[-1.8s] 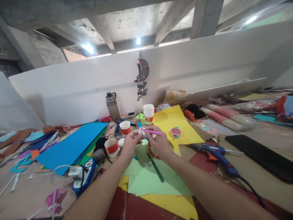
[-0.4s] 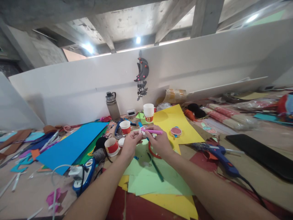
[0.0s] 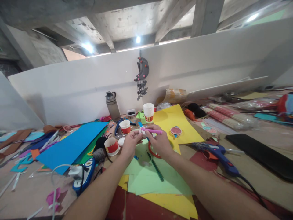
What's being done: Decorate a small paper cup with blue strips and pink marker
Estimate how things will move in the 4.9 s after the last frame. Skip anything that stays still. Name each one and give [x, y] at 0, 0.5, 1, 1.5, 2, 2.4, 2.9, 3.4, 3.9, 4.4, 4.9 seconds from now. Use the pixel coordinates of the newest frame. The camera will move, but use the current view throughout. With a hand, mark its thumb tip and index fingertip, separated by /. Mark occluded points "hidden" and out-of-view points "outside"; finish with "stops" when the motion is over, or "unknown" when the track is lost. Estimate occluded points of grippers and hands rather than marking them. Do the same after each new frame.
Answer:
right hand: [146, 130]/[145, 129] [147, 129]/[146, 129] [149, 128]/[148, 127] [151, 126]/[148, 126] [148, 128]/[147, 127] stops

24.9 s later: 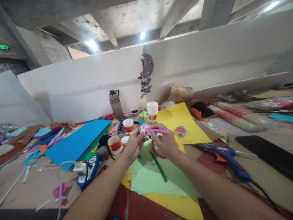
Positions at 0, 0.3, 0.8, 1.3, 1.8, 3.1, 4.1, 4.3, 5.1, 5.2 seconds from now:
pink marker: [159, 131] [160, 130] [158, 132] [158, 131] [159, 132] [161, 132] [166, 129] [164, 129] [160, 131] [161, 130]
right hand: [150, 131]/[149, 129] [150, 130]/[150, 129] [150, 131]/[149, 130] [149, 132]/[148, 130] [149, 133]/[148, 132] [150, 132]/[149, 131] [155, 128]/[155, 128] [153, 129]/[154, 130] [151, 132]/[152, 133] [152, 131]/[152, 133]

